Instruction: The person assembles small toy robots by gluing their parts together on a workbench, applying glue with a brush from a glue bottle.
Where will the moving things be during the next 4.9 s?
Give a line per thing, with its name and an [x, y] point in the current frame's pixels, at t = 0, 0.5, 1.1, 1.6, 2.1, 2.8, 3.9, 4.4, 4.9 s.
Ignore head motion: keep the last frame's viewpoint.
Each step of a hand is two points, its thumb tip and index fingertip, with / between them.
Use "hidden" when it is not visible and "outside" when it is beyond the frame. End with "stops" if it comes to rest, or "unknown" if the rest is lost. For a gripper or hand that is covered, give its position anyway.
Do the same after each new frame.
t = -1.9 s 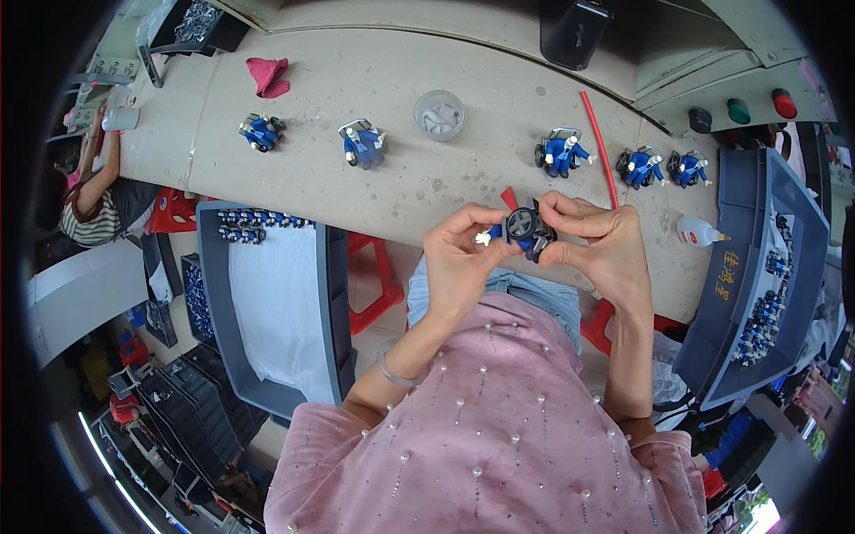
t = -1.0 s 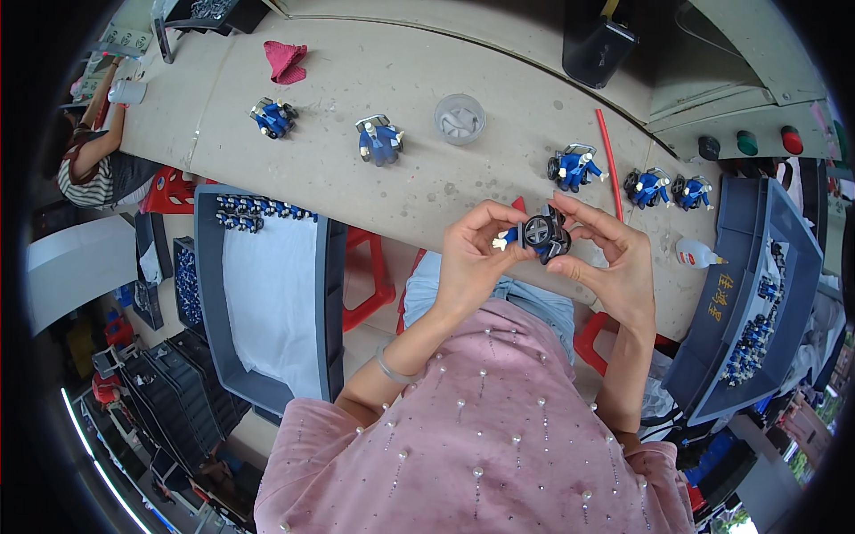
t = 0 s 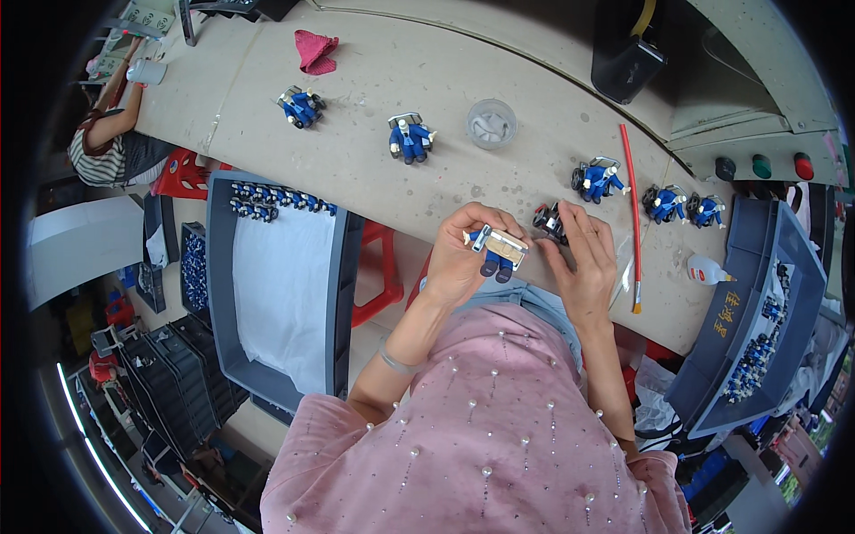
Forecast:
blue-suited seated figurine: [500, 251] [495, 248] [546, 249] [524, 231] [526, 233] [529, 238] stops
black toy wheelchair base: [550, 222] [559, 201] stops
glue bottle with yellow nozzle: [707, 271] [707, 271] [692, 301] [640, 280] [611, 292] [602, 293] [610, 292] stops
left hand: [504, 252]/[497, 226] [494, 251]/[493, 227] [549, 252]/[545, 224] [521, 238]/[518, 207] [529, 233]/[518, 208] [526, 239]/[520, 215] stops
right hand: [549, 245]/[566, 204] [682, 302]/[707, 314] [677, 303]/[692, 271] [617, 290]/[637, 265] [572, 295]/[608, 260] [563, 297]/[602, 266] [576, 295]/[607, 268] stops

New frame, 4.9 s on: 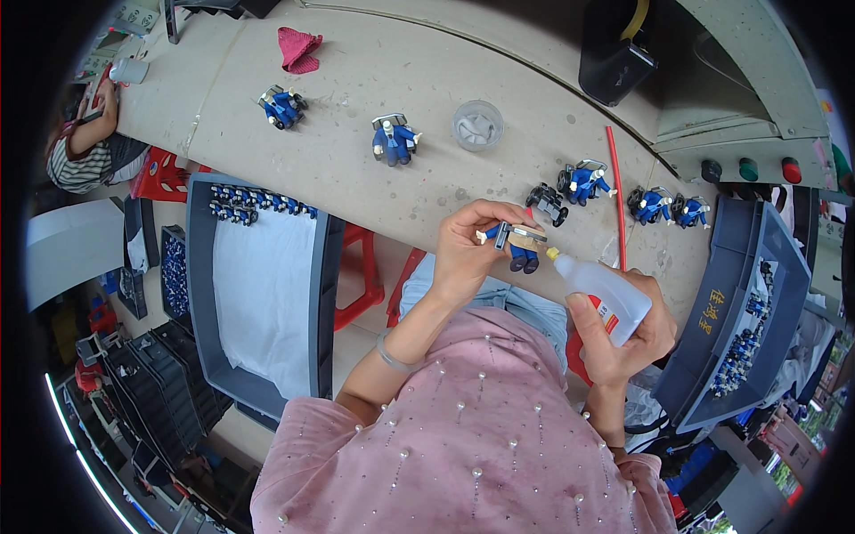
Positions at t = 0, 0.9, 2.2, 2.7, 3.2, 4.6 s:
blue-suited seated figurine: [520, 244] [478, 219] [501, 249] [521, 246] stops
black toy wheelchair base: [546, 204] [546, 204] [558, 209] [554, 237] [554, 243] [541, 244]
glue bottle with yellow nozzle: [605, 295] [694, 297] [679, 281] stops
left hand: [519, 243]/[513, 222] [472, 227]/[473, 197] [497, 250]/[494, 226] [519, 252]/[520, 220] [519, 257]/[522, 228] [523, 257]/[522, 227]
right hand: [570, 297]/[601, 271] [683, 295]/[695, 280] [567, 217]/[565, 215] [562, 240]/[570, 238] [568, 264]/[573, 243] [544, 280]/[554, 210]

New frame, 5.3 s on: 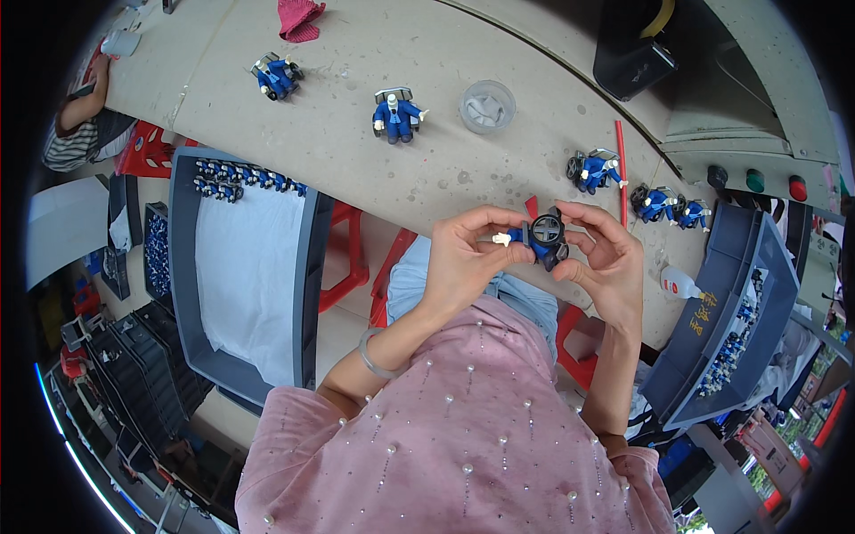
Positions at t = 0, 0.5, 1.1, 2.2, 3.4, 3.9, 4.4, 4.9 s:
blue-suited seated figurine: [522, 236] [523, 237] [519, 236] [522, 253] [535, 241] [532, 242] [533, 272] [528, 277]
black toy wheelchair base: [548, 238] [548, 241] [544, 241] [551, 257] [554, 255] [554, 247] [553, 278] [549, 284]
left hand: [527, 250]/[525, 219] [526, 251]/[525, 222] [528, 250]/[523, 219] [531, 263]/[534, 235] [536, 251]/[540, 233] [531, 234]/[543, 245] [536, 272]/[535, 285] [533, 284]/[532, 294]
right hand: [551, 275]/[562, 204] [545, 282]/[560, 209] [544, 284]/[556, 217] [564, 279]/[569, 231] [563, 253]/[564, 223] [569, 231]/[557, 229] [556, 274]/[562, 260] [551, 286]/[555, 266]

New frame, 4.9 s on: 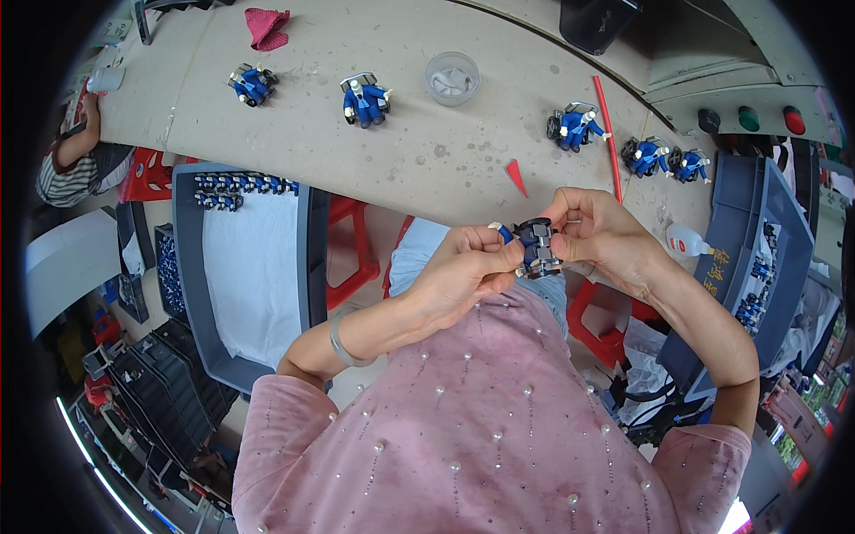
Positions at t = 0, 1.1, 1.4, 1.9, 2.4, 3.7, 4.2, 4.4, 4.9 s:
blue-suited seated figurine: [516, 243] [512, 219] [507, 242] [503, 283] [509, 256] [511, 225] [513, 240] [514, 244] [529, 264]
black toy wheelchair base: [538, 248] [532, 220] [530, 253] [534, 297] [537, 263] [543, 221] [545, 237] [543, 244] [558, 266]
left hand: [522, 249]/[521, 260] [508, 211]/[500, 248] [520, 250]/[504, 265] [527, 300]/[528, 290] [508, 273]/[504, 250] [490, 227]/[516, 217] [487, 223]/[514, 220] [494, 232]/[516, 230] [512, 254]/[532, 246]
right hand: [541, 250]/[543, 229] [539, 217]/[523, 208] [537, 261]/[524, 233] [545, 306]/[533, 270] [534, 276]/[528, 227] [552, 263]/[549, 180] [545, 250]/[552, 191] [562, 270]/[550, 207] [556, 268]/[555, 229]

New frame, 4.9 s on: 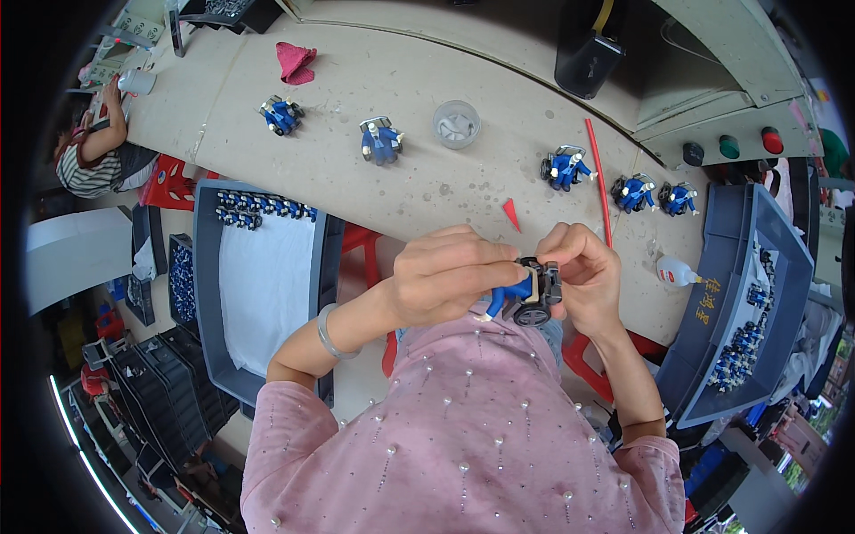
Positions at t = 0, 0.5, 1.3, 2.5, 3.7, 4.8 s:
blue-suited seated figurine: [514, 288] [520, 274] [498, 235] hidden hidden hidden
black toy wheelchair base: [540, 291] [553, 279] [523, 235] outside hidden hidden
left hand: [500, 280]/[515, 272] [502, 267]/[523, 257] [497, 240]/[514, 240] unknown
right hand: [537, 292]/[539, 259] [556, 287]/[550, 238] [561, 241]/[551, 218] [567, 264]/[569, 245] [542, 248]/[541, 234] [543, 288]/[551, 262]

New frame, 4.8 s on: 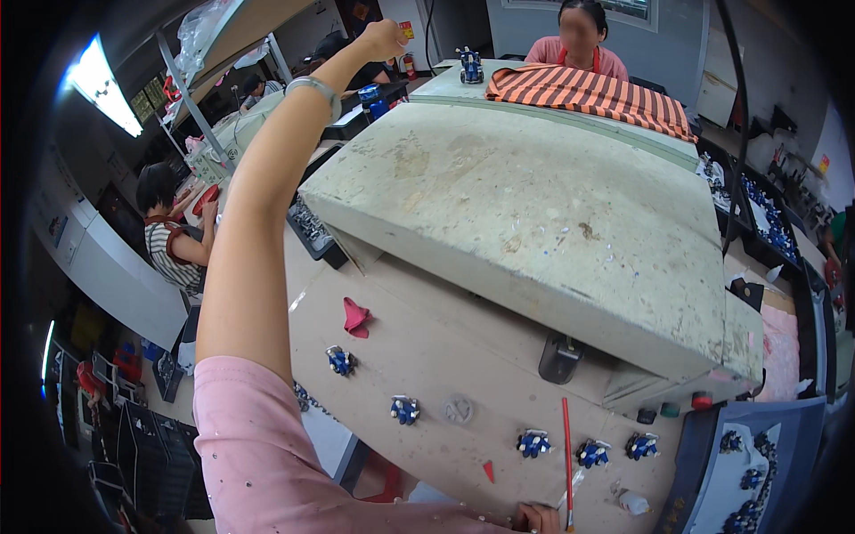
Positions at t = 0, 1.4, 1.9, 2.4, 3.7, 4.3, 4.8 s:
blue figurine in wheelchair: [405, 410] [405, 410] [405, 410] [405, 410] [409, 407] [423, 452] [474, 477]
left hand: [400, 54]/[405, 47] [374, 423]/[376, 400] [377, 412]/[379, 387] [378, 415]/[379, 392] [420, 427]/[400, 383] [400, 457]/[437, 434] [459, 491]/[489, 449]
right hand: [514, 516]/[523, 499] [421, 514]/[413, 509] [437, 503]/[431, 499] [439, 501]/[434, 496] [450, 467]/[448, 461] [460, 472]/[467, 458] [475, 497]/[495, 477]

